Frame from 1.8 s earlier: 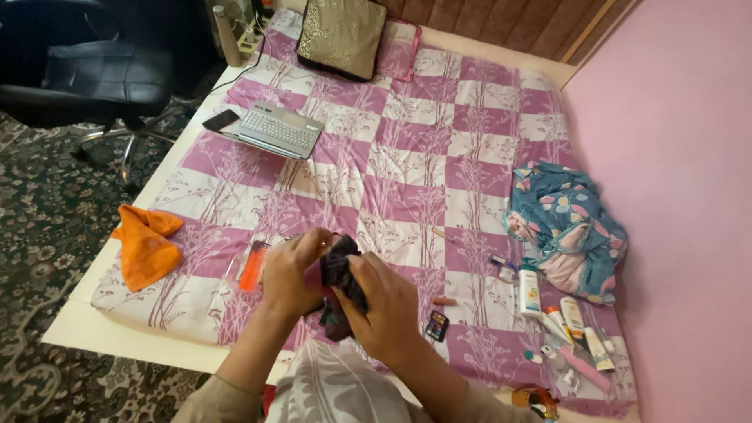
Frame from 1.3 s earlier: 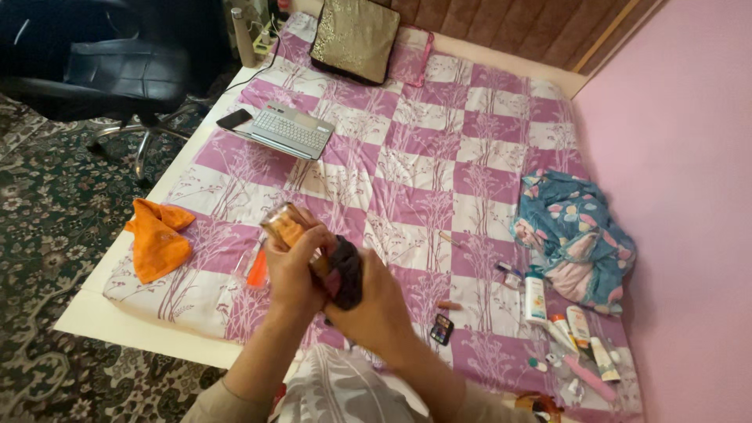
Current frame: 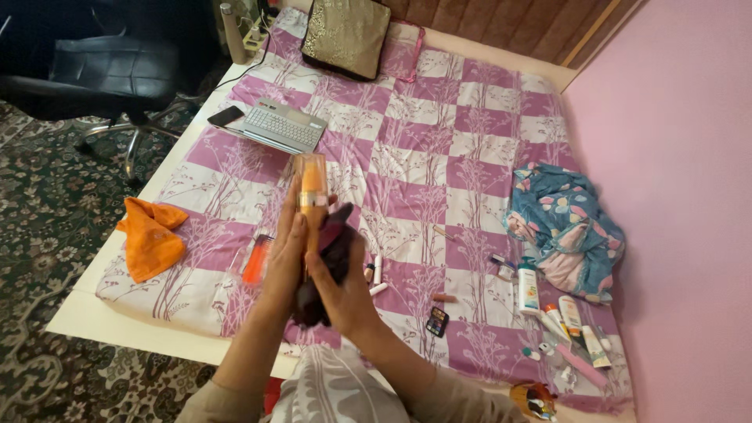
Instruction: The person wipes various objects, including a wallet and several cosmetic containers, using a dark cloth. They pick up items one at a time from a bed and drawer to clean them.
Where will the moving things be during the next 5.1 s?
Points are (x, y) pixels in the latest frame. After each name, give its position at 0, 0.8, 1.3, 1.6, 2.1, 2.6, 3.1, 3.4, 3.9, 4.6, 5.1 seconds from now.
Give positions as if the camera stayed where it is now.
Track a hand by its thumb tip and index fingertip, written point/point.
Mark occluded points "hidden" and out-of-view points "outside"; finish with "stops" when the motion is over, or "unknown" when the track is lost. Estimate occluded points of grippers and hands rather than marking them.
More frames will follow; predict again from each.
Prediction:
gold cosmetic pump bottle: (314, 221) (315, 222) (319, 229) (291, 213) (298, 215) (328, 244) (312, 271) (310, 258) (324, 279) (316, 281) (308, 272)
clear bottle cap: (310, 176) (312, 181) (317, 184) (281, 163) (292, 167) (325, 195) (279, 227) (287, 229) (301, 229) (284, 234) (262, 233)
dark cloth: (328, 258) (313, 228) (320, 230) (300, 276) (305, 272) (343, 295) (352, 326) (344, 293) (362, 348) (362, 334) (357, 307)
left hand: (294, 213)/(290, 179) (295, 245)/(292, 208) (308, 251)/(300, 209) (280, 222)/(269, 183) (285, 229)/(280, 190) (314, 251)/(290, 202) (306, 237)/(307, 227) (325, 241)/(316, 237) (329, 246)/(325, 238) (308, 252)/(306, 242) (298, 234)/(291, 226)
right hand: (314, 258)/(327, 229) (308, 252)/(305, 222) (314, 252)/(315, 224) (307, 290)/(303, 263) (310, 285)/(311, 256) (327, 306)/(358, 261) (333, 321)/(335, 274) (321, 317)/(336, 274) (353, 337)/(327, 319) (346, 342)/(327, 312) (339, 315)/(360, 275)

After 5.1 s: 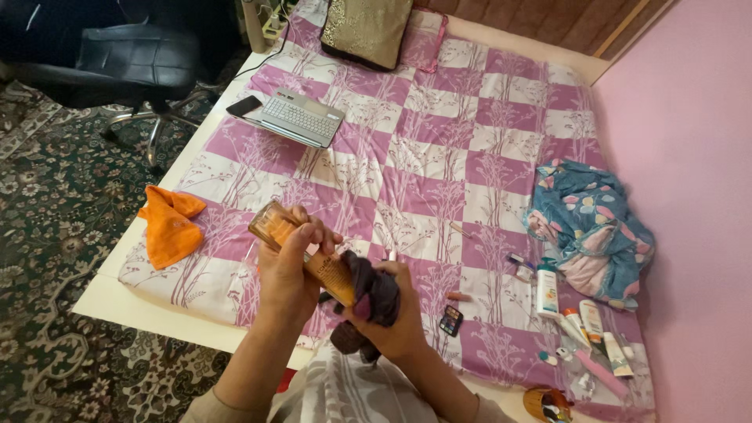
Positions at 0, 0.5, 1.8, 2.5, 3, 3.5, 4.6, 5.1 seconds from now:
gold cosmetic pump bottle: (320, 266) (322, 262) (348, 246) (344, 248) (363, 254) (349, 244) (341, 228) (320, 232)
clear bottle cap: (275, 226) (277, 242) (334, 190) (331, 192) (354, 197) (343, 188) (340, 183) (309, 187)
dark cloth: (369, 302) (363, 307) (397, 284) (376, 300) (389, 303) (364, 321) (344, 270) (322, 287)
left hand: (311, 228)/(303, 220) (328, 246)/(312, 232) (320, 220)/(340, 205) (315, 192)/(349, 182) (342, 211)/(369, 194) (316, 209)/(362, 190) (329, 219)/(359, 205) (299, 214)/(324, 198)
right hand: (350, 309)/(372, 269) (378, 261)/(342, 276) (414, 275)/(412, 247) (354, 316)/(380, 263) (366, 321)/(392, 265) (353, 356)/(362, 304) (325, 301)/(343, 250) (322, 290)/(315, 256)

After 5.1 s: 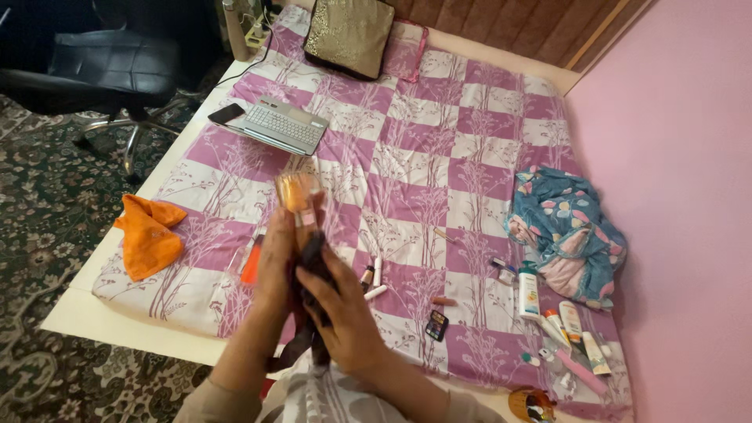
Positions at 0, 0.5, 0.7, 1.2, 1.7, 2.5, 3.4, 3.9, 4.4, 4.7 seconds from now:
gold cosmetic pump bottle: (307, 237) (303, 237) (307, 239) (319, 247) (295, 223) (315, 247) (307, 264) (302, 273) (321, 279) (300, 252)
clear bottle cap: (296, 192) (293, 193) (300, 197) (321, 209) (280, 179) (292, 217) (288, 220) (286, 221) (288, 208) (289, 200)
dark cloth: (308, 294) (306, 292) (325, 262) (322, 259) (307, 266) (327, 301) (345, 243) (360, 266) (322, 252) (316, 309)
left hand: (285, 219)/(311, 203) (282, 222)/(308, 207) (303, 241)/(326, 233) (303, 235)/(323, 214) (270, 212)/(294, 185) (319, 243)/(312, 217) (331, 279)/(318, 230) (304, 247)/(309, 232) (314, 262)/(310, 226) (277, 222)/(279, 188)
right hand: (308, 297)/(302, 262) (309, 286)/(320, 245) (316, 267)/(328, 226) (328, 287)/(321, 250) (305, 290)/(296, 261) (347, 267)/(341, 252) (340, 273)/(344, 224) (354, 271)/(364, 248) (294, 268)/(292, 224) (298, 307)/(321, 251)

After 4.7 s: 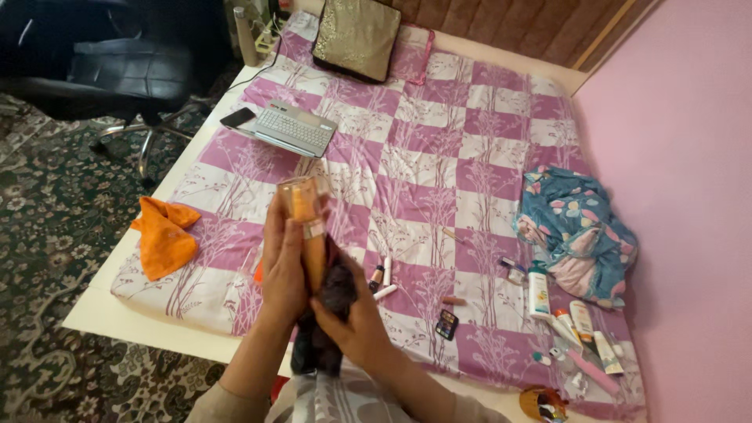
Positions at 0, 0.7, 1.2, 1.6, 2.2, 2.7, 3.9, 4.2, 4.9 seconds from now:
gold cosmetic pump bottle: (313, 250) (338, 272) (342, 283) (358, 292) (362, 289) (357, 286) (357, 283) (358, 282) (361, 276)
clear bottle cap: (301, 200) (243, 207) (309, 244) (335, 260) (326, 231) (338, 227) stops
dark cloth: (329, 305) (353, 312) (351, 322) (365, 330) (365, 317) (364, 310) (363, 303) stops
left hand: (290, 221)/(291, 189) (269, 208)/(259, 203) (342, 256)/(317, 225) (356, 273)/(344, 244) (346, 240)/(319, 217) (356, 235)/(330, 214) (356, 235)/(331, 213) (354, 234)/(330, 213) (360, 237)/(336, 219)
right hand: (312, 304)/(332, 249) (333, 312)/(351, 273) (331, 313)/(359, 265) (347, 327)/(370, 250) (350, 325)/(361, 258) (344, 317)/(358, 262) (348, 305)/(357, 257) (349, 308)/(356, 258) (349, 306)/(361, 255)

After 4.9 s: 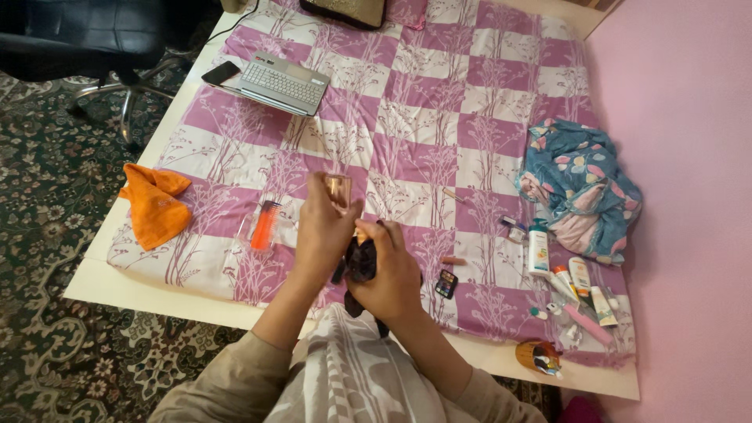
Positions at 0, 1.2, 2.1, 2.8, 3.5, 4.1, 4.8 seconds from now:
gold cosmetic pump bottle: (361, 242) (370, 310) (383, 330) (360, 203) (352, 247) (340, 239) (324, 228)
clear bottle cap: (338, 193) (357, 252) (391, 277) (360, 159) hidden hidden (294, 197)
dark cloth: (364, 264) (393, 308) (454, 278) (369, 237) (345, 230) (348, 223) (345, 267)
left hand: (358, 201)/(332, 182) (346, 248)/(367, 246) (372, 265)/(409, 274) (342, 191)/(366, 181) (340, 239)/(347, 216) (334, 242)/(336, 217) (323, 199)/(318, 195)
right hand: (350, 272)/(360, 221) (404, 269)/(394, 276) (510, 254)/(490, 248) (348, 266)/(358, 222) (336, 218)/(337, 178) (343, 218)/(349, 169) (333, 274)/(355, 231)

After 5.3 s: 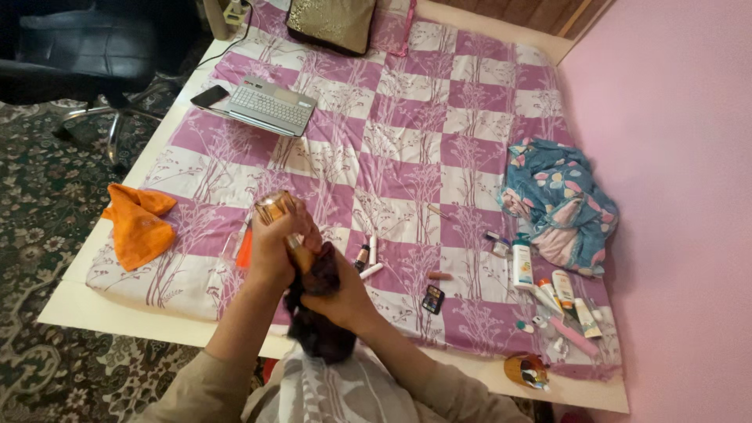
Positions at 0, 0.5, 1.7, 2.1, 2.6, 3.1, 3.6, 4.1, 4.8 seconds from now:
gold cosmetic pump bottle: (298, 246) (291, 262) (313, 245) (280, 244) (288, 253) (299, 223) (275, 225) (286, 234) (262, 231)
clear bottle cap: (276, 210) (251, 225) hidden (248, 204) (259, 203) (294, 179) (266, 179) (289, 196) (247, 182)
dark cloth: (320, 303) (331, 307) (329, 271) (309, 280) (312, 318) (305, 275) (285, 288) (280, 253) (289, 252)
left hand: (298, 224)/(299, 217) (278, 240)/(278, 228) (325, 262)/(314, 247) (278, 211)/(274, 210) (276, 210)/(282, 205) (276, 204)/(285, 170) (252, 201)/(274, 177) (267, 222)/(304, 205) (237, 213)/(270, 201)
right hand: (301, 299)/(305, 263) (323, 312)/(304, 283) (344, 280)/(356, 241) (309, 298)/(326, 243) (305, 304)/(291, 299) (298, 297)/(314, 241) (292, 299)/(273, 281) (279, 270)/(264, 242) (318, 283)/(333, 224)

